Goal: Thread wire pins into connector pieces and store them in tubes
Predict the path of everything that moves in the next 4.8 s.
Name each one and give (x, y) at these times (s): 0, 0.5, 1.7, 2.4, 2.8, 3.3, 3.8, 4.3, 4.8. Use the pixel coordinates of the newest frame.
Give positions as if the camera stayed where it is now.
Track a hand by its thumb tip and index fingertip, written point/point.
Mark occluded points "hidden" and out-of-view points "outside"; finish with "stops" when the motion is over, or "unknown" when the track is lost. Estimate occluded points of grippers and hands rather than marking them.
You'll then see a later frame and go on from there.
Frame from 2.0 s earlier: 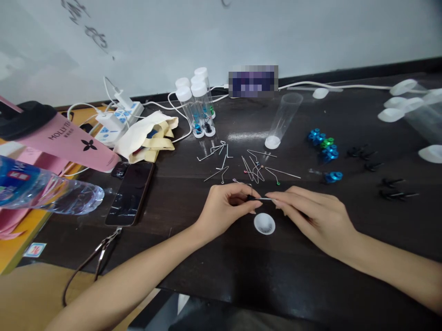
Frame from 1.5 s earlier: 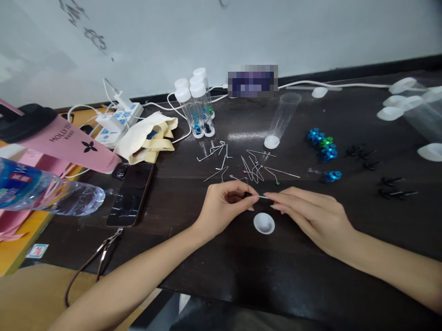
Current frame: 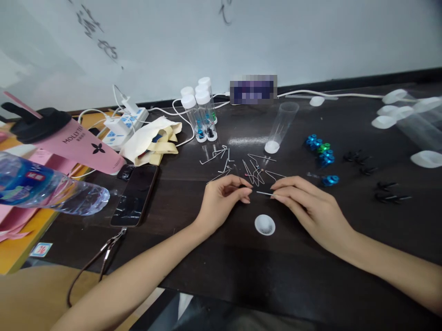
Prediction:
wire pin with small end fitting: (249, 188) (244, 187) (230, 181) (234, 180) (241, 174) (242, 177) stops
black connector piece: hidden hidden hidden (256, 183) (267, 178) (269, 181) stops
left hand: (253, 190)/(252, 191) (247, 182)/(247, 187) (245, 185)/(244, 175) (258, 188)/(251, 178) (265, 180)/(260, 174) (259, 180)/(257, 176) (264, 186)/(259, 179) stops
right hand: (281, 197)/(273, 201) (280, 199)/(273, 195) (331, 162)/(333, 165) (277, 182)/(262, 182) (284, 177)/(273, 157) (276, 185)/(272, 175) (276, 187)/(272, 183) (276, 188)/(274, 185) (275, 189)/(271, 182)

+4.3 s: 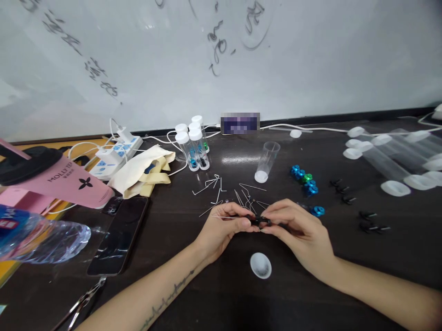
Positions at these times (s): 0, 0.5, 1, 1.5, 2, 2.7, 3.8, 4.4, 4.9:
left hand: (255, 223)/(250, 215) (256, 226)/(249, 216) (259, 231)/(251, 219) (257, 227)/(253, 214) (260, 233)/(253, 219) (261, 234)/(254, 222) (257, 226)/(251, 217) (258, 227)/(251, 217) (254, 221)/(248, 213)
right hand: (267, 225)/(264, 223) (266, 226)/(262, 219) (264, 228)/(264, 226) (265, 228)/(261, 222) (264, 229)/(264, 223) (264, 225)/(263, 222) (264, 225)/(257, 221) (265, 223)/(255, 220) (263, 227)/(260, 216)

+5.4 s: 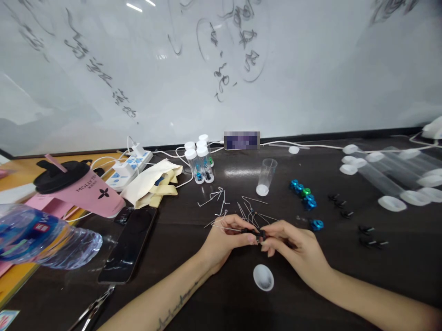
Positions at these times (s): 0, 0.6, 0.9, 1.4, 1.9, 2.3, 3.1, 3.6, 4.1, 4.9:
clear plastic tube with white base: (267, 177) (267, 177) (267, 177) (267, 177) (267, 177) (267, 177) (265, 177) (231, 164) (220, 162) (221, 162)
black connector piece: (260, 236) (260, 233) (260, 235) (260, 235) (258, 232) (259, 234) (254, 228) (253, 227) (253, 227) (264, 237)
left hand: (258, 240)/(252, 230) (257, 235)/(251, 227) (258, 239)/(253, 230) (258, 238)/(252, 229) (256, 234)/(250, 226) (257, 236)/(252, 228) (253, 230)/(248, 225) (251, 229)/(246, 224) (252, 229)/(246, 224) (262, 239)/(256, 231)
right hand: (265, 237)/(263, 236) (264, 238)/(263, 234) (264, 237)/(263, 234) (266, 237)/(263, 234) (265, 236)/(260, 226) (264, 235)/(261, 229) (257, 183)/(262, 162) (226, 167)/(226, 161) (219, 170)/(220, 165) (273, 243)/(267, 228)

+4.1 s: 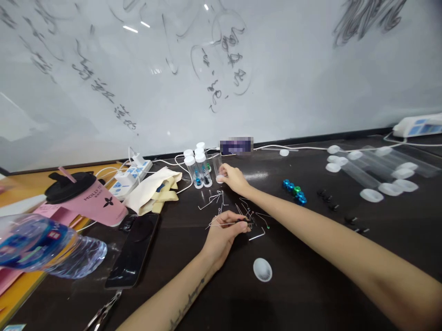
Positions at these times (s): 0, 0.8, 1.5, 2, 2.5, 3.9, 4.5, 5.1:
wire pin with small end fitting: (229, 222) (237, 227) (238, 232) (237, 231) (236, 228) stops
black connector piece: (249, 222) (260, 231) (262, 235) (262, 233) (259, 229) stops
left hand: (248, 224)/(244, 221) (258, 233)/(253, 226) (262, 245)/(255, 231) (259, 241)/(253, 228) (257, 237)/(251, 227) stops
right hand: (217, 175)/(217, 170) (268, 237)/(262, 223) (269, 238)/(262, 234) (269, 237)/(264, 233) (269, 237)/(261, 222) (278, 235)/(262, 219) stops

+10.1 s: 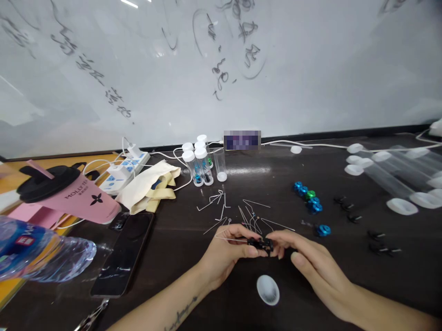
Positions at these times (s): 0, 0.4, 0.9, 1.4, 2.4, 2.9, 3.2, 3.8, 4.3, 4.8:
right hand: (291, 254)/(270, 237) (293, 257)/(270, 238) (294, 257)/(269, 239) (297, 255)/(270, 237) (299, 256)/(270, 237) (299, 257)/(270, 237) (298, 255)/(271, 235) (302, 256)/(271, 238) stops

